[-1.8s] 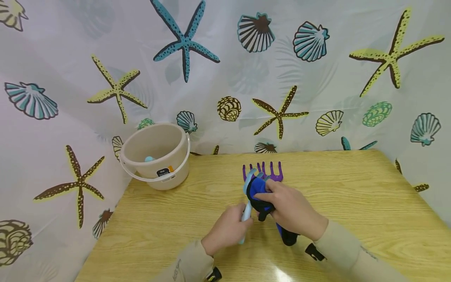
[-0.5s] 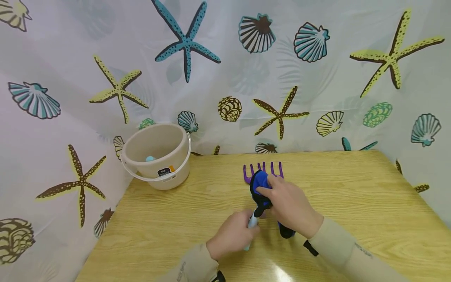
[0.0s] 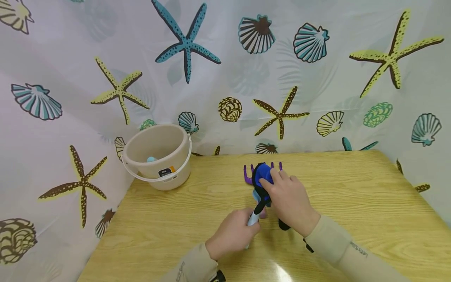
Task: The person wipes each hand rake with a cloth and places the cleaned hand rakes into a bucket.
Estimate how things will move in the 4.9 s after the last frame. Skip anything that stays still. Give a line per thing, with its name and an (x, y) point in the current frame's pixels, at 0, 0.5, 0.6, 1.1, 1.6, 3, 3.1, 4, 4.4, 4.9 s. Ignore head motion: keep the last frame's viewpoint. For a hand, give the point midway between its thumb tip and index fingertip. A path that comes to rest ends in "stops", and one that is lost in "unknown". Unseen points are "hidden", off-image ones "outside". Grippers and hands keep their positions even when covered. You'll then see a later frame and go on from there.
light blue hand rake: (255, 215) (257, 209) (255, 207) (251, 204) (253, 204) (251, 202) (252, 203) (252, 203) (251, 204) (252, 211)
blue and black cloth: (265, 186) (265, 197) (266, 196) (272, 199) (278, 195) (274, 192) (273, 193) (269, 190) (267, 188) (263, 185)
right hand: (265, 185) (265, 196) (267, 197) (274, 200) (275, 196) (273, 195) (272, 195) (271, 189) (269, 187) (264, 183)

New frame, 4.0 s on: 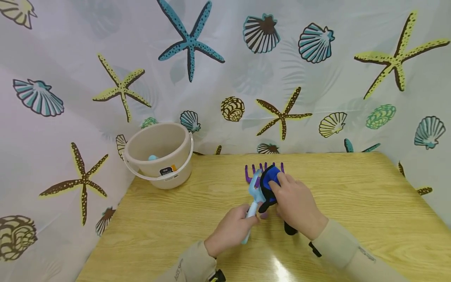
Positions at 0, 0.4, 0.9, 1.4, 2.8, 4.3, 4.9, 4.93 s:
right hand: (273, 189) (272, 188) (266, 184) (269, 186) (272, 187) (274, 197) stops

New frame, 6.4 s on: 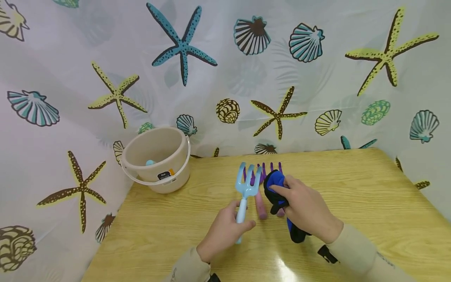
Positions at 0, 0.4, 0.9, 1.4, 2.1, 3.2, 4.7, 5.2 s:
light blue hand rake: (244, 201) (244, 201) (243, 198) (246, 202) (248, 205) (251, 210) (253, 211) (246, 215)
blue and black cloth: (279, 199) (278, 198) (277, 196) (271, 198) (264, 199) (265, 184) (260, 187) (253, 203)
left hand: (251, 210) (249, 204) (247, 204) (250, 207) (254, 212) (254, 220) (259, 217) (254, 213)
right hand: (276, 194) (275, 193) (271, 190) (268, 191) (265, 193) (266, 180) (261, 185) (255, 200)

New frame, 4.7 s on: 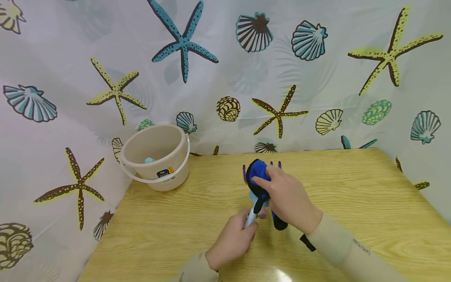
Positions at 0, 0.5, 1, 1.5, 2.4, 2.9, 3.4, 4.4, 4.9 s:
blue and black cloth: (261, 186) (253, 202) (263, 183) (281, 185) (292, 185) (288, 189) (290, 187) (288, 187) (271, 195)
right hand: (261, 185) (255, 199) (264, 179) (274, 174) (277, 171) (277, 177) (279, 175) (277, 176) (268, 191)

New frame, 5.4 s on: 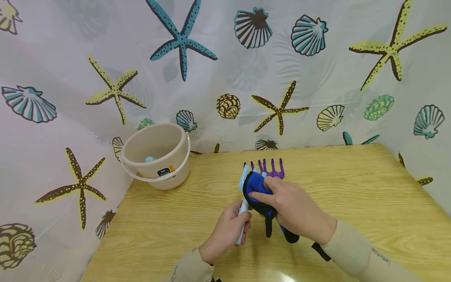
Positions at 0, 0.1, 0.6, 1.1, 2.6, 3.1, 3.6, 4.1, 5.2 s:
light blue hand rake: (245, 204) (245, 202) (249, 203) (239, 202) (148, 149) hidden hidden hidden (142, 158)
blue and black cloth: (264, 202) (265, 200) (275, 191) (281, 184) (283, 188) (288, 189) (291, 188) (297, 187) (302, 198)
purple hand rake with pink handle: (252, 168) (252, 168) (252, 168) (252, 168) (252, 168) (252, 168) (252, 168) (252, 168) (257, 186)
left hand: (252, 209) (252, 208) (255, 211) (244, 209) (147, 152) (154, 156) (159, 153) (176, 141) (259, 194)
right hand: (263, 198) (264, 194) (274, 184) (278, 176) (277, 179) (281, 181) (284, 179) (291, 178) (296, 184)

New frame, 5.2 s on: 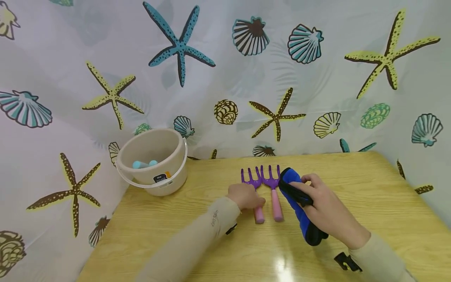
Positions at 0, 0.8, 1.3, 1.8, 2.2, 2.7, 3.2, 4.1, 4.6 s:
blue and black cloth: (300, 204) (302, 206) (297, 206) (280, 195) (259, 192) (256, 199) (255, 199) (258, 200) (251, 192)
purple hand rake with pink handle: (255, 192) (249, 186) (238, 187) (240, 196) (244, 200) (244, 207) (245, 209) (245, 208) (251, 214)
left hand: (257, 200) (252, 196) (242, 198) (242, 203) (246, 207) (247, 213) (247, 218) (248, 214) (250, 224)
right hand: (295, 190) (296, 192) (291, 192) (273, 185) (259, 185) (253, 194) (250, 196) (257, 197) (251, 190)

